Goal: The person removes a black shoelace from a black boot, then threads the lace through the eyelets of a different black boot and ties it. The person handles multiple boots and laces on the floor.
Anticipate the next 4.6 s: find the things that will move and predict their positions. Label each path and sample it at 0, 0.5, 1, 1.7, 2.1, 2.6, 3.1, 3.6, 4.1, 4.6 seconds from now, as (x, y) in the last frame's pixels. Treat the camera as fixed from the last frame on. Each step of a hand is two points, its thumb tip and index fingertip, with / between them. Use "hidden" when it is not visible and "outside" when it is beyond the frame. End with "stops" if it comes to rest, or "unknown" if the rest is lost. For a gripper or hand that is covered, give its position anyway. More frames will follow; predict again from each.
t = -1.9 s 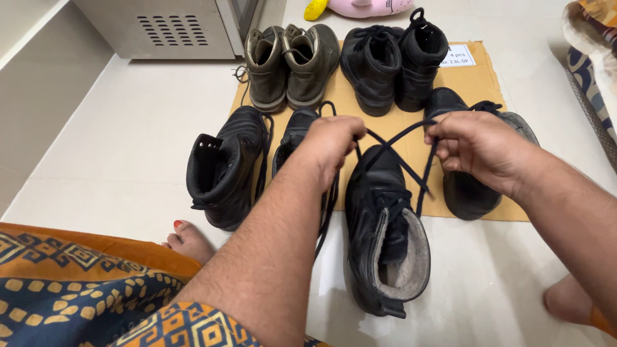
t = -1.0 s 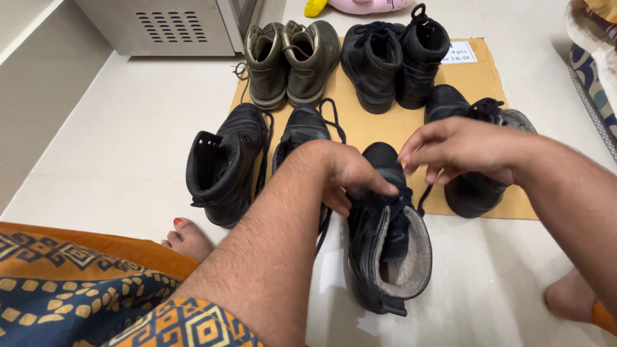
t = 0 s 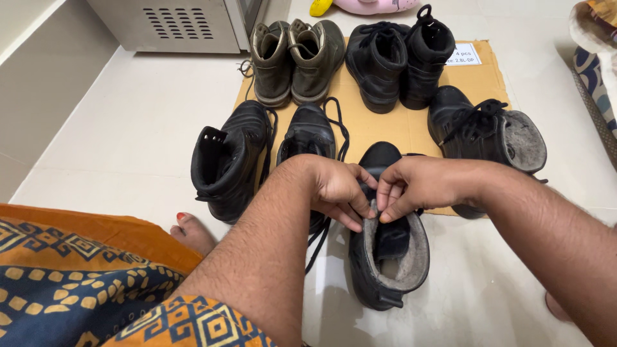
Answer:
black shoelace: (378, 202) (397, 196) (394, 200) (394, 199) (408, 187) (376, 200) (398, 199) (410, 190) (377, 198) (395, 197)
left hand: (371, 217)/(376, 190) (370, 218)/(372, 192) (370, 219)/(369, 191) (372, 220)/(371, 195) (373, 220)/(370, 200) (374, 219)/(369, 203) stops
right hand: (382, 220)/(384, 214) (409, 190)/(413, 190) (389, 200)/(391, 193) (405, 201)/(407, 197) (432, 168)/(435, 162) (385, 224)/(391, 213) (413, 202)/(415, 199) (446, 173)/(455, 172) (386, 224)/(388, 216) (413, 195)/(413, 194)

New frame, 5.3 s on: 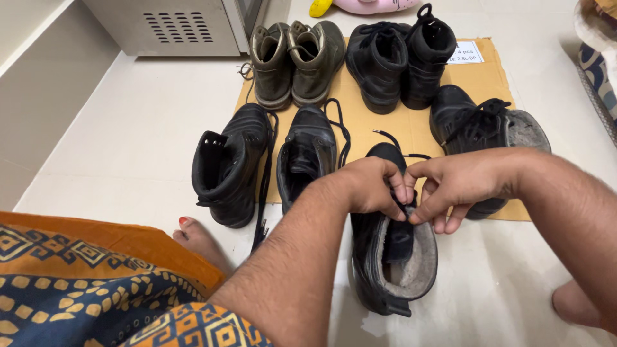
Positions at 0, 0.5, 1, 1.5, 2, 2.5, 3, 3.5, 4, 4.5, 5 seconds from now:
black shoelace: (402, 205) (420, 214) (397, 200) (421, 219) (402, 185) (402, 199) (417, 205) (391, 188) (389, 200) (386, 207) (382, 202)
left hand: (397, 227)/(395, 199) (416, 231)/(407, 213) (362, 182)/(352, 176) (418, 237)/(410, 219) (377, 154)/(361, 148) (406, 185)/(402, 172) (418, 225)/(408, 214) (363, 163)/(356, 161) (373, 184)/(356, 167) (381, 219)/(370, 227) (359, 214)/(358, 211)
right hand: (408, 221)/(411, 206) (437, 210)/(429, 200) (438, 215)/(438, 209) (437, 214)/(434, 206) (436, 214)/(435, 207) (435, 214)/(431, 208) (437, 213)/(432, 205) (436, 216)/(433, 208) (412, 193)/(411, 192) (390, 218)/(387, 204) (390, 208)/(385, 200)

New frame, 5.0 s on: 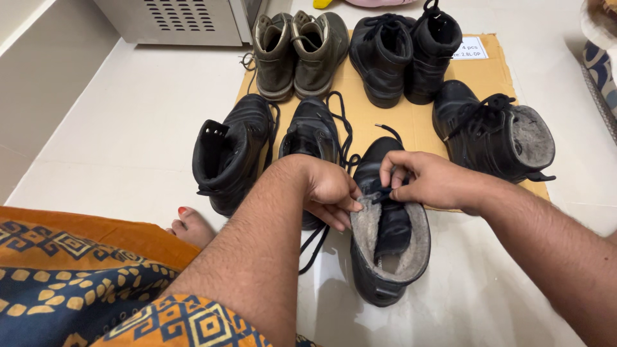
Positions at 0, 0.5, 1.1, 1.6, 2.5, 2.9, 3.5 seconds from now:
right hand: (392, 200)/(387, 192) (379, 214)/(384, 199) (385, 207)/(383, 182) (384, 199)/(387, 189) (377, 215)/(378, 194) (402, 185)/(410, 176) (386, 201)/(387, 180)

